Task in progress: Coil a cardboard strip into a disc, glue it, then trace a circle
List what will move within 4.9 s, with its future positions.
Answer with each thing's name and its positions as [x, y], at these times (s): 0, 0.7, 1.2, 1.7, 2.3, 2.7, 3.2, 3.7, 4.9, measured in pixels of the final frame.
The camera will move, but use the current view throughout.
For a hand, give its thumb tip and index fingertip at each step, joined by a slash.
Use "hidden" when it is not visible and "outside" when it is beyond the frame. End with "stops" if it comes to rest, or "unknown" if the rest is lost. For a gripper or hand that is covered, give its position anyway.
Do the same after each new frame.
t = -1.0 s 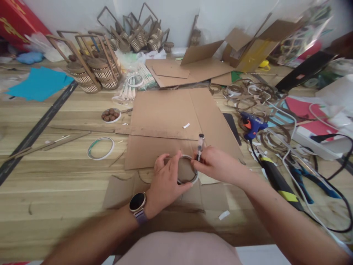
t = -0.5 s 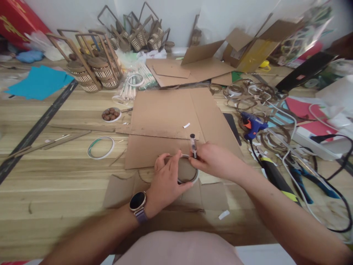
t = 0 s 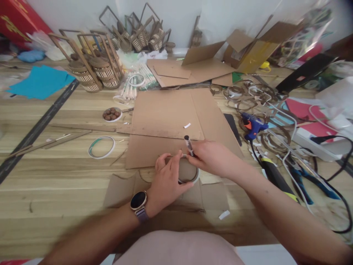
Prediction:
clear pen with black grip and end cap: [190, 148] [213, 147] [207, 164] [218, 174] [209, 175] [214, 181] [205, 164] [217, 166] [210, 157]
right hand: [190, 155]/[191, 158] [194, 151]/[192, 154] [188, 166]/[184, 166] [198, 165]/[195, 166] [192, 167]/[187, 166] [200, 170]/[199, 174] [191, 168]/[190, 170] [200, 162]/[200, 165] [198, 164]/[200, 169]

